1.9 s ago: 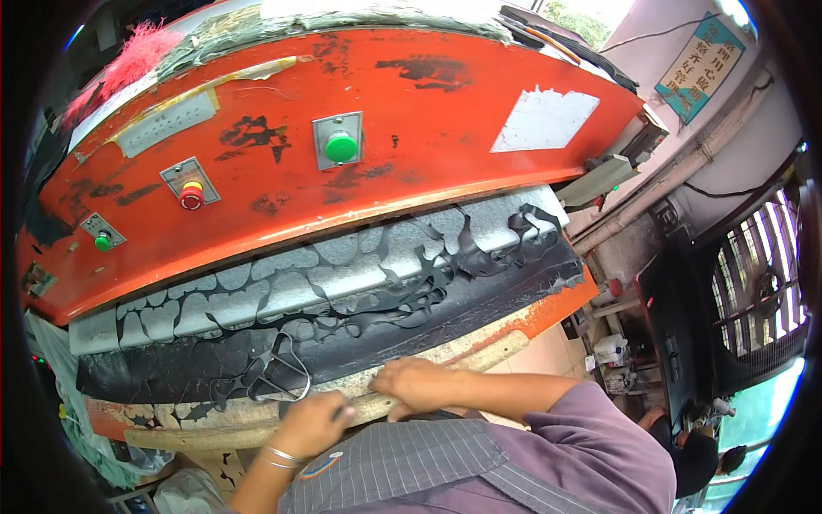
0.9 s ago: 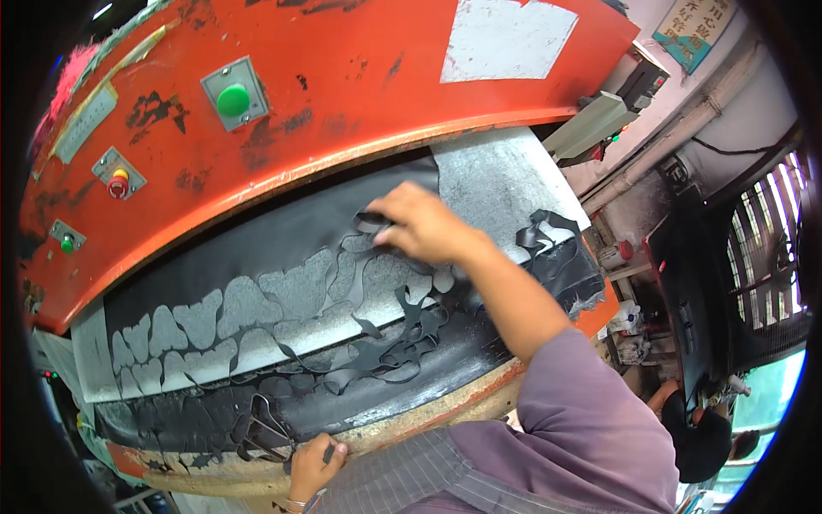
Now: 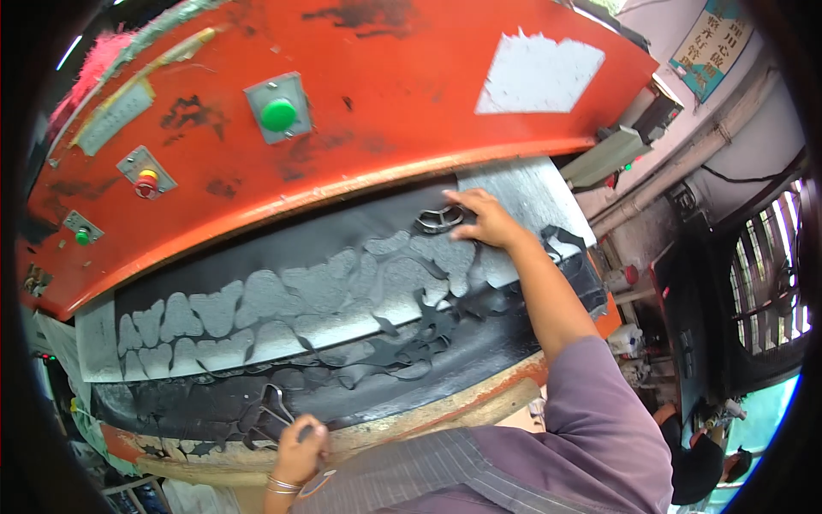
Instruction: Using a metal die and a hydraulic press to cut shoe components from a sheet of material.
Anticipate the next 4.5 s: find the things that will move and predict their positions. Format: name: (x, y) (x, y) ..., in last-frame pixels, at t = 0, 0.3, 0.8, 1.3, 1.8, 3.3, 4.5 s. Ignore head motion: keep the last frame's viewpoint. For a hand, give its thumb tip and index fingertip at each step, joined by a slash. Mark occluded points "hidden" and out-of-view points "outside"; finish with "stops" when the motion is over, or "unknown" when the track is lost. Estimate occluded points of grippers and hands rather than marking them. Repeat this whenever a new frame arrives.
black sheet with cut-outs: (308, 283) (308, 283) (308, 283) (308, 283) (308, 283) (308, 283) (337, 249)
sliding press table with cutting board and wooden handle: (353, 383) (353, 383) (353, 383) (314, 385) (302, 342) (336, 359) (336, 359)
stack of black cut pieces: (304, 436) (153, 315) (237, 376) (338, 423) (395, 361) outside hidden
left hand: (318, 426)/(316, 435) (111, 294)/(126, 304) (214, 354)/(212, 362) (403, 402)/(392, 397) (465, 327)/(446, 335) outside (200, 441)/(204, 443)
right hand: (458, 235)/(453, 193) (380, 223)/(393, 175) (348, 352)/(354, 323) (435, 401)/(426, 381) (506, 147)/(507, 120) (404, 205)/(401, 175) (479, 182)/(503, 166)

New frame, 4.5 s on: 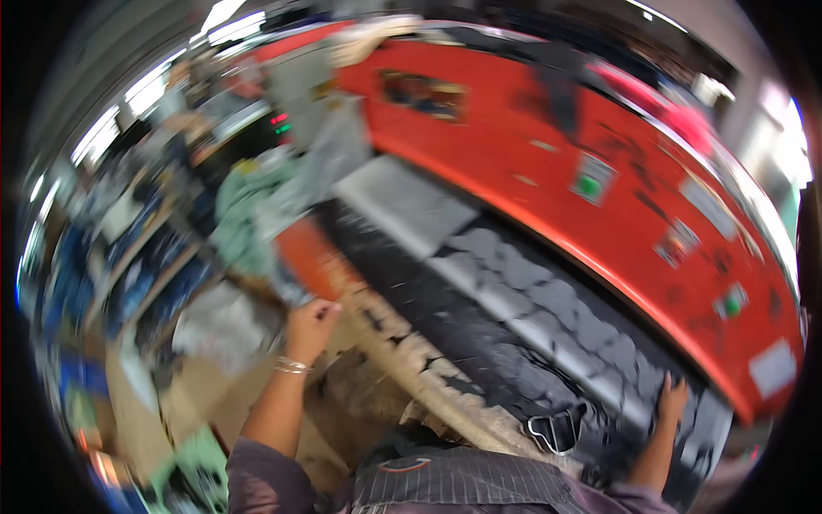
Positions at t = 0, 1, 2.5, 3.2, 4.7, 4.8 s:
large bell-shaped metal cutting die: (554, 432) (554, 432) (481, 266) (494, 255) hidden hidden
black sheet with cut-outs: (559, 328) (551, 332) (542, 336) stops
left hand: (342, 305)/(338, 308) (423, 188)/(406, 190) (437, 257)/(444, 239) (455, 265)/(457, 244) (427, 359)/(418, 354) (421, 362)/(412, 357)
right hand: (667, 377)/(683, 381) (626, 461)/(636, 450) (511, 291)/(515, 300) (505, 299)/(528, 277) (720, 364)/(743, 350) (642, 313)/(663, 287)

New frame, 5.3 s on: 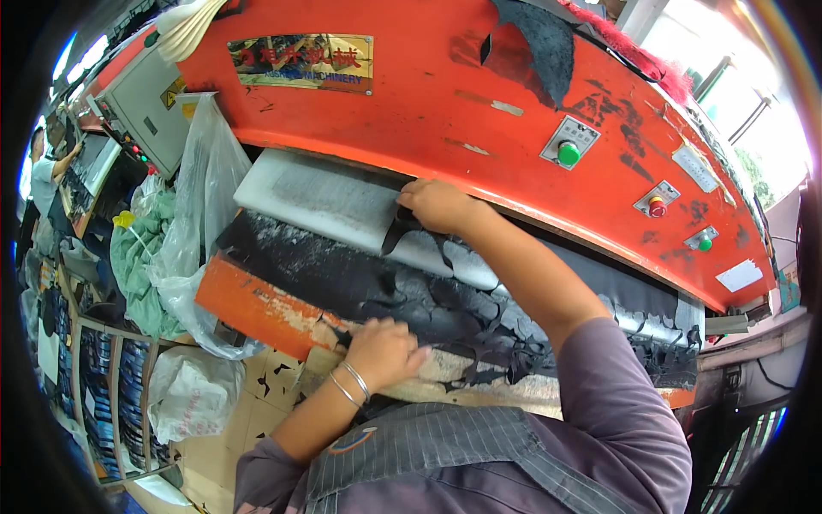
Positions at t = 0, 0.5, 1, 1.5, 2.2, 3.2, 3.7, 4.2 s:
large bell-shaped metal cutting die: (408, 213) (477, 229) (478, 236) (462, 224) hidden hidden (453, 229) (505, 229)
black sheet with cut-outs: (507, 302) (507, 302) (507, 302) (507, 302) (507, 302) (528, 271) (534, 278) (534, 278)
sliding press table with cutting board and wooden handle: (462, 315) (470, 340) (470, 340) (470, 340) (470, 340) (483, 296) (491, 320) (491, 320)
left hand: (424, 348)/(408, 344) (432, 251)/(424, 218) (438, 249)/(427, 207) (414, 237)/(405, 193) (494, 220)/(479, 228) (444, 333)/(431, 330) (435, 348)/(436, 324) (466, 252)/(468, 224)
right hand: (409, 208)/(401, 205) (507, 222)/(513, 213) (481, 271)/(501, 234) (464, 262)/(487, 224) (701, 254)/(719, 250) (494, 360)/(500, 337) (441, 214)/(431, 211) (521, 228)/(535, 226)

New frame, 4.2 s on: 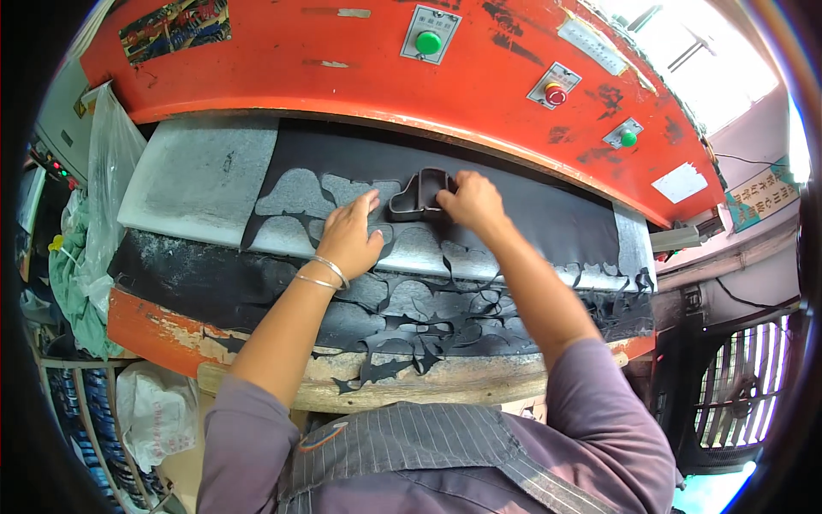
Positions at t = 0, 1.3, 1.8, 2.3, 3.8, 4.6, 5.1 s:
large bell-shaped metal cutting die: (421, 197) hidden hidden (422, 188) (457, 194) (445, 208) (437, 217)
black sheet with cut-outs: (462, 251) (462, 251) (462, 251) (446, 245) (448, 255) stops
sliding press table with cutting board and wooden handle: (405, 321) (405, 321) (415, 301) (402, 300) (412, 304) stops
left hand: (377, 232)/(375, 198) (399, 101)/(383, 112) (365, 371)/(355, 365) (401, 346)/(372, 343) (414, 216)/(401, 167) (352, 217)/(331, 239) (400, 369)/(394, 362)
right hand: (441, 193)/(459, 188) (656, 164)/(676, 170) (391, 383)/(386, 356) (423, 288)/(419, 279) (455, 234)/(478, 197) (558, 225)/(584, 202) (415, 378)/(412, 363)

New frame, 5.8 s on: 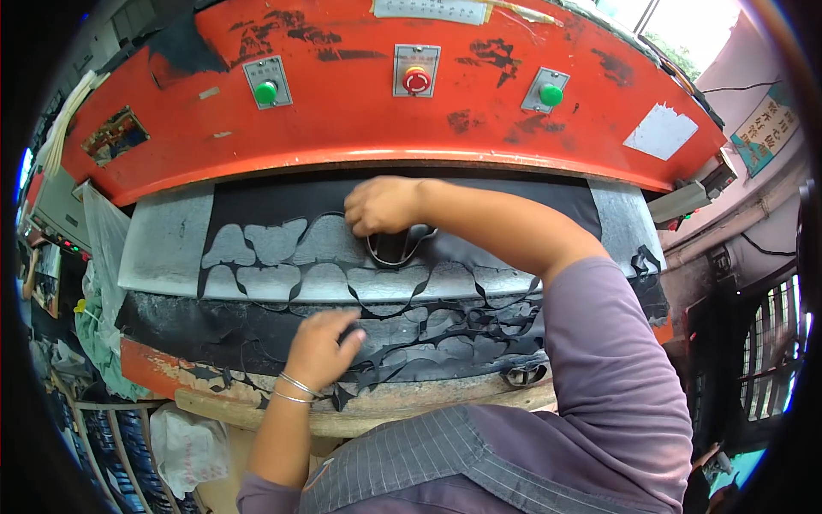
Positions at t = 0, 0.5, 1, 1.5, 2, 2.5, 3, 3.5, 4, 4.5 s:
large bell-shaped metal cutting die: (396, 242) (452, 228) (449, 236) (449, 235) (449, 235) (449, 235) (449, 224) (489, 234) (477, 233) (491, 230)
black sheet with cut-outs: (405, 276) (405, 276) (405, 276) (405, 276) (405, 276) (412, 277) (454, 268) stops
sliding press table with cutting board and wooden handle: (398, 347) (398, 347) (398, 347) (398, 347) (398, 347) (405, 334) (429, 349) stops
left hand: (364, 338)/(357, 318) (412, 275)/(399, 227) (398, 276)/(382, 230) (275, 185)/(276, 177) (377, 364)/(368, 364) (401, 395)/(391, 393) (417, 309)/(417, 290) (454, 265)/(434, 222) (427, 256)/(405, 216) (362, 212)/(354, 196)
right hand: (378, 228)/(374, 225) (480, 234)/(484, 222) (477, 267)/(481, 231) (520, 190)/(547, 161) (433, 383)/(431, 357) (419, 375)/(418, 360) (456, 206)/(455, 202) (512, 239)/(523, 239) (484, 269)/(495, 231) (510, 241)/(532, 190)

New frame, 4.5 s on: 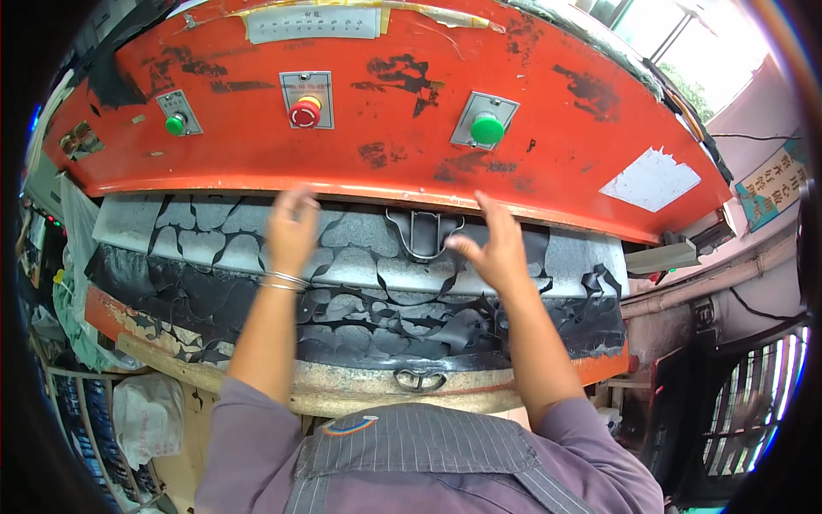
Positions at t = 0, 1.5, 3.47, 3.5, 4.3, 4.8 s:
large bell-shaped metal cutting die: (424, 231) (388, 245) (476, 251) (476, 251) (459, 233) (450, 223)
black sheet with cut-outs: (347, 263) (347, 263) (347, 263) (347, 263) (347, 263) (362, 253)
sliding press table with cutting board and wooden handle: (353, 334) (353, 334) (353, 334) (353, 334) (377, 321) (374, 332)
left hand: (302, 200)/(298, 185) (346, 320)/(343, 320) (390, 251)/(375, 224) (354, 229)/(333, 203) (364, 381)/(359, 377) (333, 385)/(324, 387)
right hand: (443, 244)/(473, 194) (364, 234)/(362, 232) (508, 272)/(520, 233) (509, 267)/(524, 228) (434, 397)/(438, 378) (421, 260)/(421, 255)

